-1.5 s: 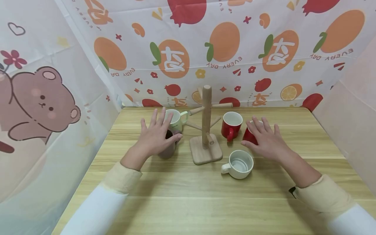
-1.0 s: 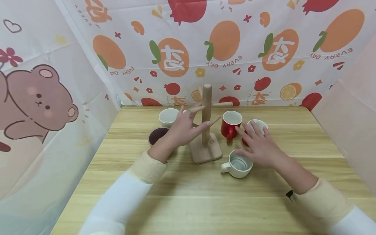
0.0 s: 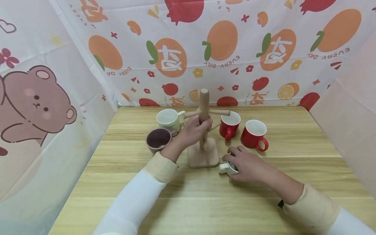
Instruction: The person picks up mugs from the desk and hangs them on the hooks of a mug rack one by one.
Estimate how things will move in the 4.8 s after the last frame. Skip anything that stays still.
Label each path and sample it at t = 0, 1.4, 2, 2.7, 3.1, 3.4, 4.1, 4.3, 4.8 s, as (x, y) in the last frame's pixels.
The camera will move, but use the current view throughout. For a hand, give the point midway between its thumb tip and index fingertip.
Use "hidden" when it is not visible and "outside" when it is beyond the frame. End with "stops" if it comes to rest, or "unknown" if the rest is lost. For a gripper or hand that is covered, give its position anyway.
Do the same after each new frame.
white ribbed mug: (233, 167) (212, 164) (211, 163) (206, 159) stops
left hand: (201, 123) (197, 121) (191, 154) (192, 153) (190, 151) (190, 148) (194, 135) (198, 135) (198, 135)
right hand: (216, 170) (197, 159) (195, 157) (194, 150) (195, 150) (196, 149) (196, 149) (197, 149) (201, 137)

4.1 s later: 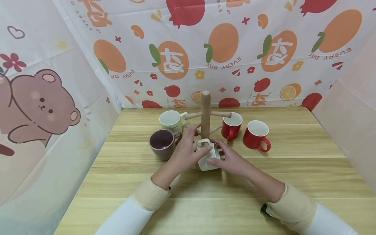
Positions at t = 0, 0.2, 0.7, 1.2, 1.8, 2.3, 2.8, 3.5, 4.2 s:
white ribbed mug: (208, 157) (208, 158) (209, 159) (210, 158) (209, 159) (209, 158) (211, 160) (205, 162) (201, 163)
right hand: (198, 149) (199, 149) (203, 138) (202, 114) (185, 108) (187, 112) (189, 112) (189, 108) (194, 108)

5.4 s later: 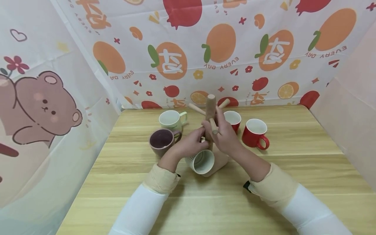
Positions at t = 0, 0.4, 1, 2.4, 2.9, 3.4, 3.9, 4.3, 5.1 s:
white ribbed mug: (201, 161) (200, 160) (196, 162) (192, 153) stops
red mug: (254, 133) (254, 133) (254, 133) (253, 137) (254, 137) (258, 133) (251, 131) (247, 137) (240, 150)
left hand: (201, 140) (202, 137) (202, 139) (202, 139) (199, 138) (181, 128) (169, 131) (188, 151) (215, 157)
right hand: (197, 113) (206, 117) (226, 118) (234, 129) (238, 130) (247, 125) (244, 123) (240, 132) (233, 149)

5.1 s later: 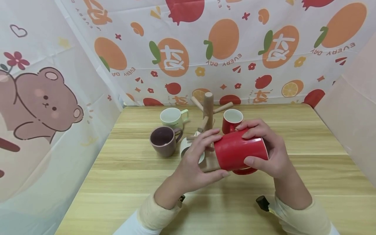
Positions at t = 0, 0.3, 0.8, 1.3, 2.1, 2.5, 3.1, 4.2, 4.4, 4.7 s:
red mug: (240, 150) (238, 152) (238, 152) (239, 152) (239, 153) (239, 153) (238, 149) (243, 160) (242, 161) (238, 163)
left hand: (215, 157) (217, 157) (224, 164) (225, 163) (217, 153) (224, 159) (226, 161) (196, 144) (191, 138) (190, 134)
right hand: (234, 148) (232, 149) (234, 139) (235, 140) (237, 148) (236, 141) (230, 129) (228, 148) (226, 151) (221, 152)

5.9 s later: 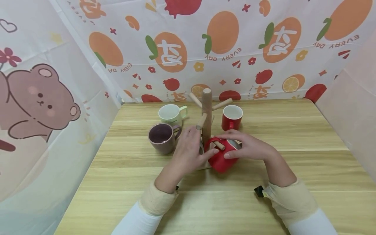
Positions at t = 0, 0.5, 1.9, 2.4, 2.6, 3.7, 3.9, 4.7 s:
red mug: (224, 155) (221, 153) (219, 154) (219, 154) (219, 154) (219, 154) (219, 154) (212, 163)
left hand: (200, 142) (198, 142) (198, 142) (197, 141) (197, 141) (208, 143) (207, 145) (200, 144)
right hand: (211, 147) (210, 144) (212, 121) (195, 106) (192, 104) (190, 110) (191, 110) (197, 113)

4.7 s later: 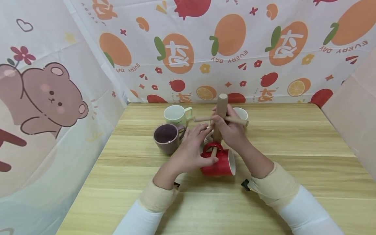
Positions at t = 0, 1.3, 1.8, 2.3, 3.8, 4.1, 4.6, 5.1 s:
red mug: (240, 117) (240, 117) (240, 117) (240, 117) (233, 120) (232, 119) (236, 122) (252, 113)
right hand: (204, 113) (204, 119) (204, 118) (226, 108) (217, 118) (217, 118) (223, 117) (244, 104)

